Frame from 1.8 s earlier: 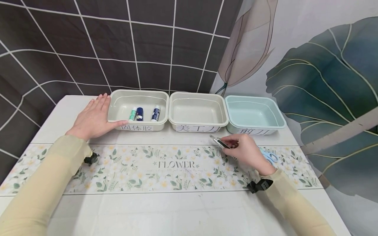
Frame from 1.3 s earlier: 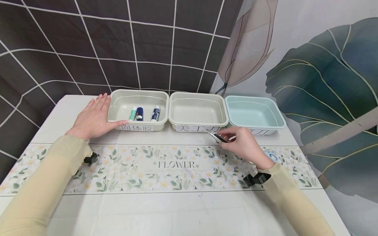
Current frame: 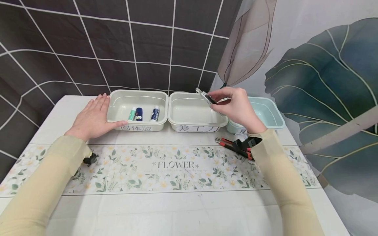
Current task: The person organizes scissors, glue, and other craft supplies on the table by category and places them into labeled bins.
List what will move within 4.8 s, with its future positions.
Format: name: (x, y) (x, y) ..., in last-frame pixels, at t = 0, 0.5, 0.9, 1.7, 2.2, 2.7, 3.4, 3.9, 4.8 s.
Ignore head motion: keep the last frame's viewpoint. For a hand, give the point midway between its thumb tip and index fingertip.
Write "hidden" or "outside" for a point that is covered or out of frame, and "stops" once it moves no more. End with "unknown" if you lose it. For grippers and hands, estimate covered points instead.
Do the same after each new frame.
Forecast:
slim black and silver utility knife: (207, 97) (194, 93) (196, 114) stops
right hand: (211, 100) (200, 96) (198, 100) (203, 95) (208, 96) (213, 100) (224, 111) (228, 121) (233, 135)

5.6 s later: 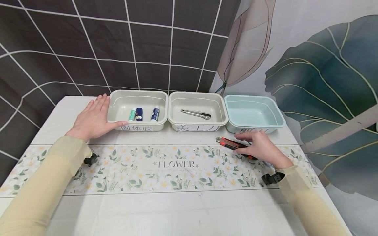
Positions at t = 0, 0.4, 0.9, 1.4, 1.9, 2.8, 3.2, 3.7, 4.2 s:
red and black utility knives: (237, 147) (237, 148) (237, 147) (237, 147) (237, 147) (236, 145) (235, 143) (233, 141) (230, 137)

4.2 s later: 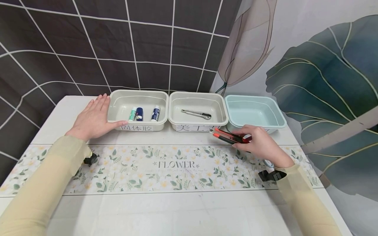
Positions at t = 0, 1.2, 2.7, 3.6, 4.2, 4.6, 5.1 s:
red and black utility knives: (231, 138) (218, 118) (201, 97) (195, 111) (192, 117) stops
right hand: (235, 140) (223, 120) (207, 98) (200, 112) (203, 106) (204, 103) (208, 100)

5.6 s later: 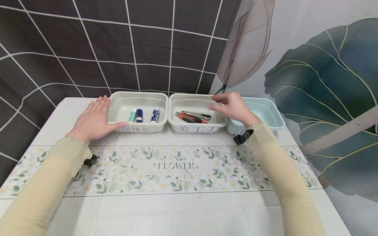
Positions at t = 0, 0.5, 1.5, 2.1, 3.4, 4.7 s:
right hand: (212, 103) (218, 106) (229, 116) (236, 123) (252, 131) (266, 151)

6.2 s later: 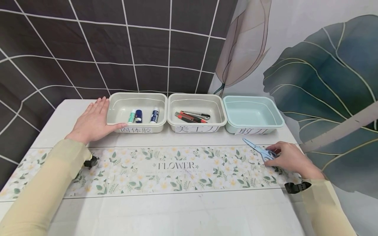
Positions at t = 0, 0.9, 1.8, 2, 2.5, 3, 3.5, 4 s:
light blue scissors: (261, 151) (259, 139) (259, 105) (257, 106) (253, 107) (248, 118) stops
right hand: (268, 157) (268, 145) (268, 110) (265, 109) (261, 110) (260, 107) (255, 96) unknown

